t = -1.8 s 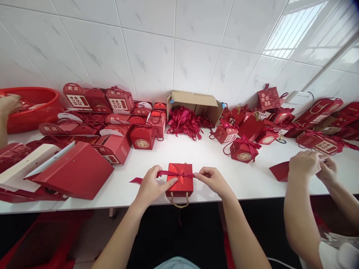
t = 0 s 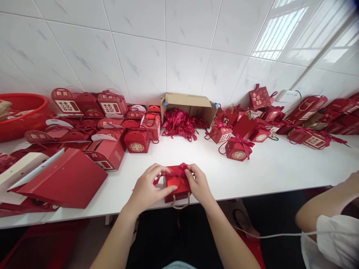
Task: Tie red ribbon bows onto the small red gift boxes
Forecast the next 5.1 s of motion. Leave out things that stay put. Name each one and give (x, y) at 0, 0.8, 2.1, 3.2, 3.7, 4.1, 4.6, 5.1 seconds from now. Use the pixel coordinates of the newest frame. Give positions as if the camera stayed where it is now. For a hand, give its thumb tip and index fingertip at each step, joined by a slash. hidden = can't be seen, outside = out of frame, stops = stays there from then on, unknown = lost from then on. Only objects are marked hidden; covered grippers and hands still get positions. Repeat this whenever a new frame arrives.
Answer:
red satin ribbon: (181, 171) (177, 174) (176, 173) (180, 181) stops
left hand: (172, 182)/(169, 174) (178, 169)/(170, 180) (170, 176)/(171, 178) (175, 176)/(175, 178) (172, 177)/(172, 179) (170, 169)/(169, 173) (171, 172)/(172, 174) (173, 177)/(169, 179)
right hand: (186, 170)/(183, 173) (180, 174)/(177, 175) (179, 177)/(176, 177) (191, 180)/(189, 176) (186, 177)/(175, 175) (186, 182)/(173, 187) (189, 183)/(172, 192) (188, 182)/(172, 192)

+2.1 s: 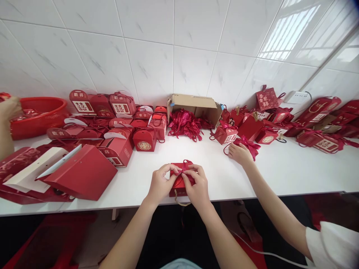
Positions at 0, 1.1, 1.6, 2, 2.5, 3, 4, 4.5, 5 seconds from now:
red satin ribbon: (182, 170) (186, 178) (183, 178) (181, 179) (182, 177) (183, 178) (184, 176) (185, 177) (185, 179)
left hand: (176, 173)/(177, 175) (181, 173)/(181, 175) (178, 174)/(178, 176) (176, 166)/(175, 170) (177, 169)/(178, 171) (179, 174)/(175, 176) (184, 172)/(177, 174) (185, 173)/(180, 174) (186, 176)/(180, 177)
right hand: (185, 174)/(181, 174) (196, 177)/(195, 173) (191, 174)/(181, 172) (191, 179)/(179, 184) (194, 180)/(178, 188) (193, 180)/(178, 188) (191, 172)/(188, 169) (190, 172)/(190, 167) (193, 171)/(195, 169)

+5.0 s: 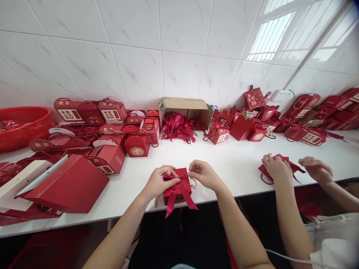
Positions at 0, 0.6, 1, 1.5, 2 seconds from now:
left hand: (179, 179)/(174, 181) (171, 168)/(172, 176) (177, 173)/(176, 174) (178, 176)/(176, 176) (179, 179)/(177, 181)

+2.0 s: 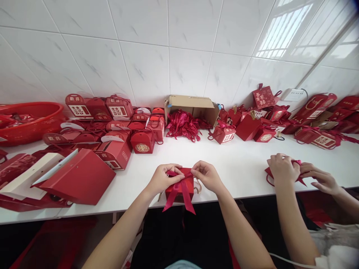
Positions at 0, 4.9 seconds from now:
red satin ribbon: (182, 179) (253, 137)
right hand: (190, 170)/(193, 172) (192, 153)/(187, 151)

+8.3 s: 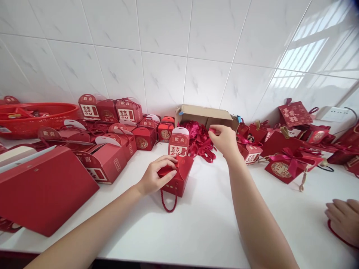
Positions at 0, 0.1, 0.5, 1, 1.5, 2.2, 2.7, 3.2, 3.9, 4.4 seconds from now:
small red gift box with red cord handle: (176, 176) (176, 176) (177, 176) (176, 175) (176, 176) (175, 176) (176, 178) (176, 179) (178, 182) (181, 183)
red satin ribbon: (209, 137) (214, 130) (233, 122) (208, 163) (206, 173) (202, 175) (190, 155) (186, 158) (176, 175) (179, 173)
left hand: (174, 172)/(176, 171) (175, 172)/(177, 171) (175, 171)/(179, 168) (177, 171)/(180, 168) (177, 171)/(182, 167) (176, 173)/(180, 156) (173, 171)/(176, 152) (166, 157)/(167, 157) (164, 158)/(164, 160) (171, 162)/(168, 169)
right hand: (211, 133)/(207, 128) (219, 128)/(218, 115) (250, 111)/(248, 103) (200, 143)/(200, 137) (189, 161)/(190, 155) (188, 158)/(188, 158) (184, 136)/(183, 142) (197, 129)/(195, 137) (172, 158)/(176, 166) (175, 155)/(176, 164)

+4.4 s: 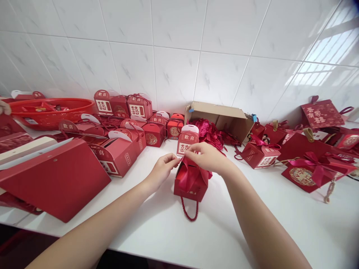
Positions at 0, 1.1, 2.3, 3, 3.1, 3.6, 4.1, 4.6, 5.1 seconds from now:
small red gift box with red cord handle: (191, 182) (193, 180) (195, 179) (195, 179) (195, 179) (191, 178) (193, 170) stops
red satin ribbon: (189, 171) (192, 163) (193, 163) (192, 163) (193, 163) (191, 163) (190, 155) stops
left hand: (182, 159)/(178, 166) (182, 165)/(168, 170) (177, 166)/(167, 165) (178, 165)/(166, 165) (178, 165)/(166, 165) (179, 162)/(167, 164) (175, 153)/(176, 156) (175, 156)/(167, 159) (175, 160)/(166, 161)
right hand: (186, 152)/(187, 161) (205, 170)/(217, 166) (217, 172)/(208, 167) (215, 171)/(211, 167) (215, 172)/(210, 166) (208, 171)/(206, 168) (208, 158)/(201, 155) (212, 158)/(210, 156) (212, 156)/(208, 157)

